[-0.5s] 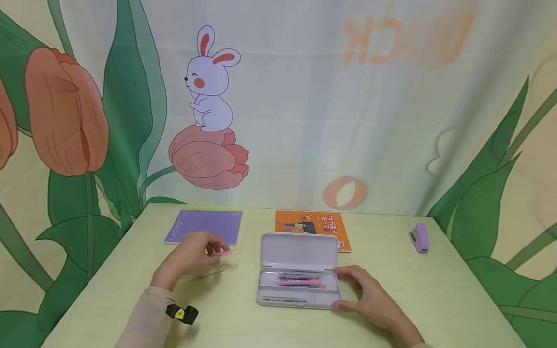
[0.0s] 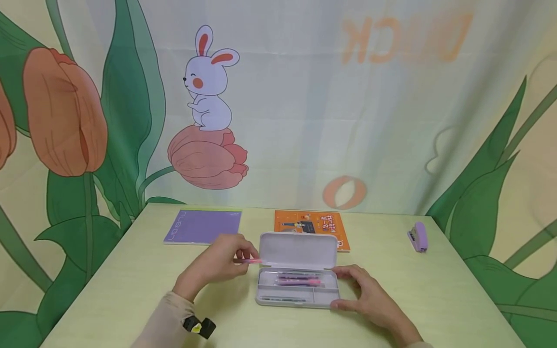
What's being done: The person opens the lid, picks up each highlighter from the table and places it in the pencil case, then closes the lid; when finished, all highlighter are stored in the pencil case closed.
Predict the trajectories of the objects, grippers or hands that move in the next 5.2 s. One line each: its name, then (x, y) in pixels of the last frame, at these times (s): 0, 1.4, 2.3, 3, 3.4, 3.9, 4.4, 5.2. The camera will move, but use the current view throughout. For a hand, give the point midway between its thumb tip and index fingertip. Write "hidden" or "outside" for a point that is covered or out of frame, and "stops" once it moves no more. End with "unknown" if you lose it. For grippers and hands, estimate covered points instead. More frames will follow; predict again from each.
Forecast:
pink highlighter: (245, 261) (283, 291) (283, 291) (283, 291) (283, 291) (283, 291) (283, 291) hidden
pale yellow highlighter: (207, 273) (207, 273) (207, 273) (206, 272) (210, 264) (237, 268) (280, 281) (285, 292)
left hand: (254, 256) (261, 245) (223, 252) (216, 264) (223, 260) (246, 262) (283, 273) (276, 257)

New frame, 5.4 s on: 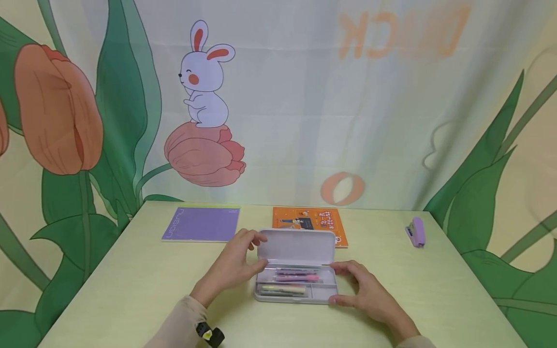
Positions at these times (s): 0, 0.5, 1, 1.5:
left hand: (268, 246) (265, 256) (265, 263) (265, 271)

